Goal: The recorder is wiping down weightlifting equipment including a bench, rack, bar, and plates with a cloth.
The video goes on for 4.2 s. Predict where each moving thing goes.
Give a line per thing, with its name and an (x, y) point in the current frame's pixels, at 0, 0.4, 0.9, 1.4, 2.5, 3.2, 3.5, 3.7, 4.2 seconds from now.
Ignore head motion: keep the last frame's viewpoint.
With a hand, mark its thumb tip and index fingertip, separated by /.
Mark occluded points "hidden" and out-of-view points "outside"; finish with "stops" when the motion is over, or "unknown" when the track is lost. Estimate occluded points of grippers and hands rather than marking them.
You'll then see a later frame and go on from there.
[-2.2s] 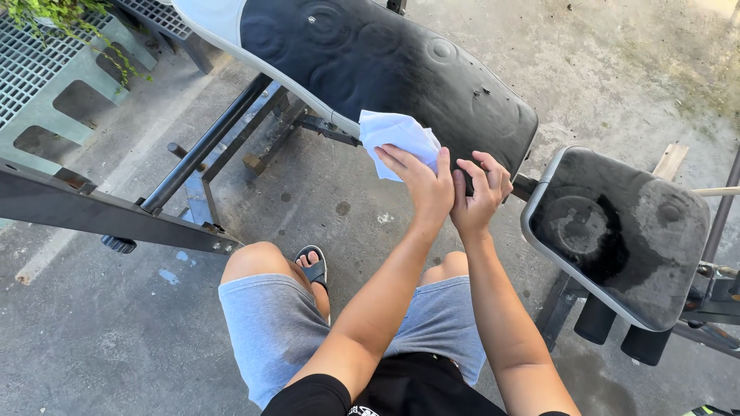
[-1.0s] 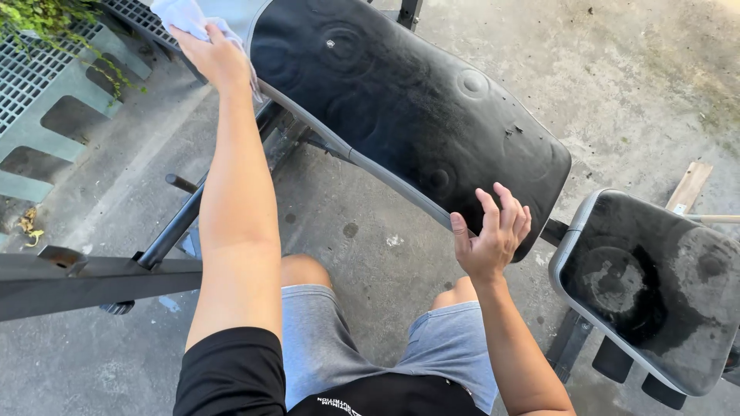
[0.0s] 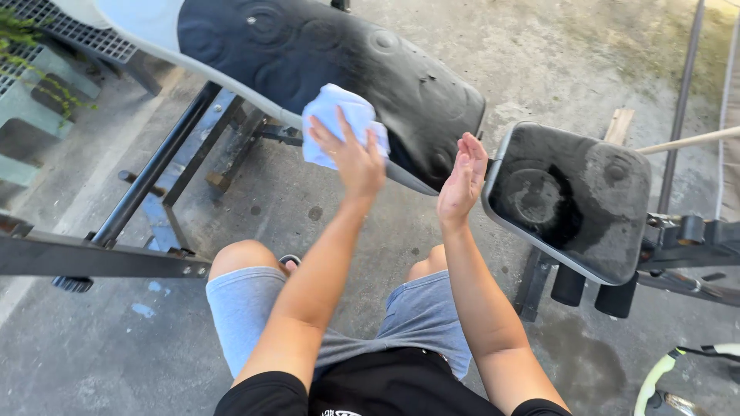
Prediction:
white cleaning cloth: (341, 125) (420, 144) (429, 159) (366, 38) (449, 88) (446, 145) (402, 145) (425, 157) (530, 187)
left hand: (370, 129)/(335, 107) (447, 168)/(437, 132) (377, 89)/(382, 79) (354, 76)/(337, 42) (374, 88)/(354, 54) (377, 85)/(354, 51) (371, 83)/(349, 53) (355, 76)/(341, 48) (424, 118)/(410, 85)
right hand: (467, 157)/(472, 137) (514, 188)/(521, 166) (391, 173)/(415, 136) (333, 41)/(343, 13) (450, 76)/(465, 75) (448, 140)/(470, 127) (371, 148)/(393, 124) (392, 167)/(414, 141) (572, 194)/(553, 169)

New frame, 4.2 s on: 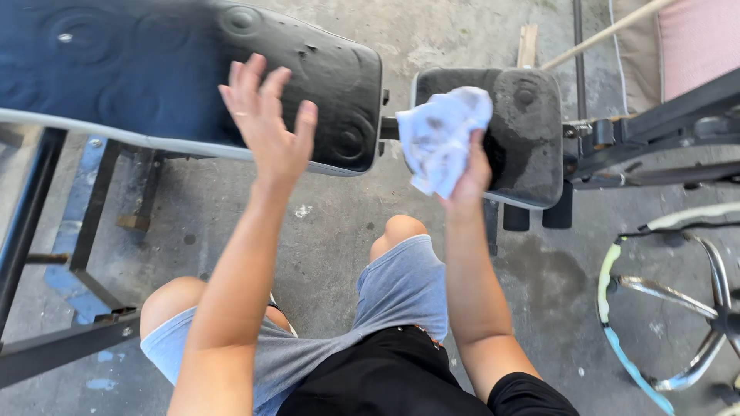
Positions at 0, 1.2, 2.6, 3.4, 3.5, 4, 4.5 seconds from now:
white cleaning cloth: (443, 139) (442, 142) (488, 162) (554, 144) (555, 119) (551, 170) (513, 129)
left hand: (311, 101)/(283, 69) (398, 134)/(393, 109) (426, 135)/(421, 117) (440, 158)/(430, 122) (439, 184)/(435, 126) (436, 190)/(434, 119) (437, 194)/(432, 120)
right hand: (481, 134)/(459, 114) (401, 156)/(419, 114) (458, 156)/(485, 128) (534, 134)/(558, 113) (541, 101)/(565, 81) (514, 166)/(538, 136) (478, 133)/(497, 101)

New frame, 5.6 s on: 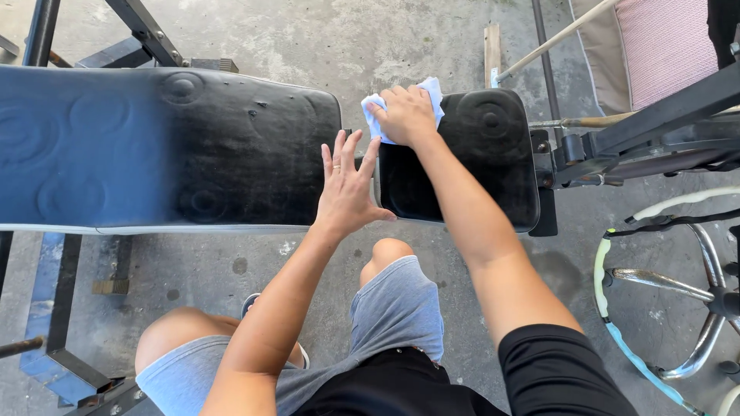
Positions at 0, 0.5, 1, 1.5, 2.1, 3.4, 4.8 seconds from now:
white cleaning cloth: (401, 111) (436, 106) (495, 100) (504, 100) (523, 188) (404, 113) (475, 94)
left hand: (395, 223)/(375, 136) (395, 223)/(375, 135) (397, 222)/(373, 132) (398, 218)/(371, 127) (401, 212)/(371, 123) (351, 148)/(336, 124) (360, 148)/(347, 123)
right hand: (369, 106)/(383, 103) (404, 95)/(416, 93) (477, 80)/(486, 87) (507, 86)/(520, 87) (524, 185)/(539, 161) (374, 120)/(376, 110) (446, 88)/(456, 86)

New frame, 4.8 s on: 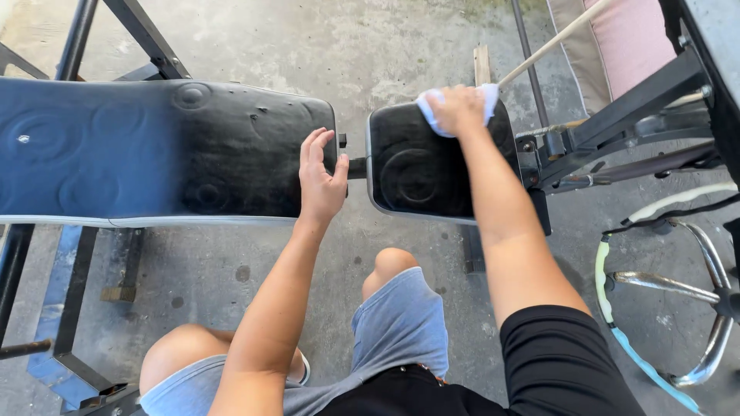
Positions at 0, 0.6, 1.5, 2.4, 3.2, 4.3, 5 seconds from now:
white cleaning cloth: (457, 107) (491, 177) (415, 133) (402, 115) (520, 189) (489, 248) (366, 267)
left hand: (343, 156)/(331, 132) (349, 154)/(335, 133) (352, 154)/(339, 134) (356, 176)/(353, 160) (458, 174)/(452, 141) (374, 169)/(357, 145) (286, 240)/(295, 227)
right hand: (428, 102)/(438, 101) (457, 180)/(476, 154) (384, 141)/(398, 112) (373, 108)/(386, 103) (490, 191)/(507, 171) (541, 242)/(506, 227) (189, 293)/(257, 152)

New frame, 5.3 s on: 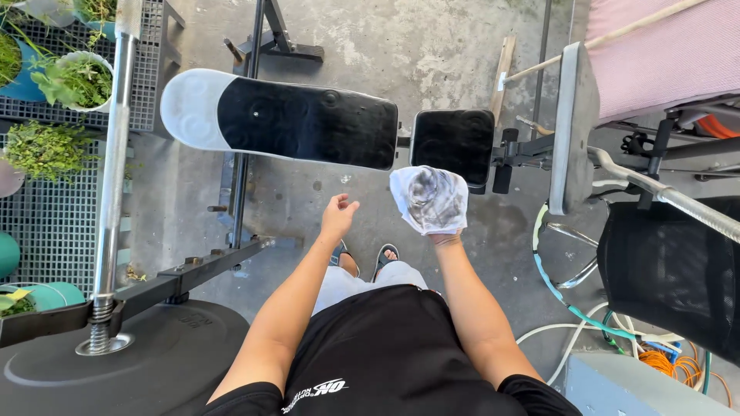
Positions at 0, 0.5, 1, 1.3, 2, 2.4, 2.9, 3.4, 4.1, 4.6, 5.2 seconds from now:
white cleaning cloth: (429, 200) (604, 223) (654, 219) (662, 196) (701, 169) (683, 176) (681, 175) (702, 172) (677, 144) (557, 130) (540, 23)
chrome curl bar: (659, 191) (659, 191) (646, 125) outside outside outside outside outside outside (708, 122) (708, 122)
left hand: (357, 204)/(346, 195) (564, 196)/(559, 160) (699, 136)/(710, 119) outside outside outside outside outside outside (575, 46)/(566, 35) (528, 47)/(512, 42)
right hand: (406, 198)/(419, 175) (581, 205)/(587, 188) (689, 218)/(676, 193) (695, 196)/(688, 170) (726, 157)/(709, 135) (709, 159)/(695, 137) (710, 162)/(697, 140) (731, 159)/(716, 136) (702, 130)/(685, 114) (573, 123)/(554, 113) (517, 38)/(530, 4)

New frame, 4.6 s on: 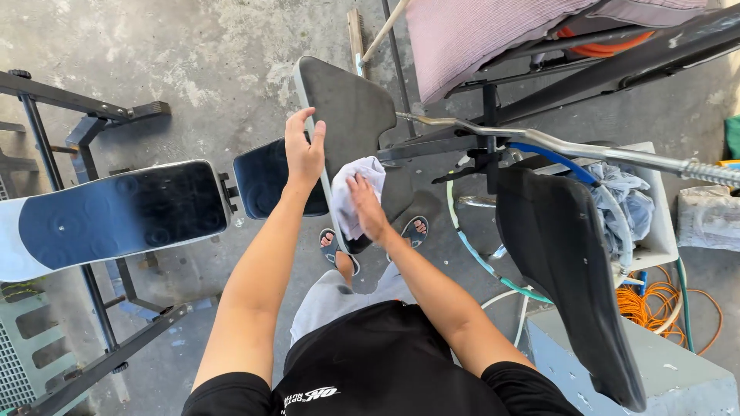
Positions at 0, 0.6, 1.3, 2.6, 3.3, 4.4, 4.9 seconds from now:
white cleaning cloth: (356, 194) (325, 69) (353, 184) (364, 169) (361, 118) (379, 80) (376, 88)
left hand: (321, 123)/(311, 110) (292, 121)/(285, 112) (303, 110)/(294, 100) (339, 114)/(328, 94) (349, 136)/(327, 111) (348, 131)/(331, 107) (345, 127)/(326, 103)
right hand: (364, 187)/(355, 172) (308, 91)/(306, 53) (337, 206)/(337, 171) (348, 178)/(357, 147) (339, 123)/(351, 97) (368, 60)/(378, 77) (360, 77)/(381, 70)

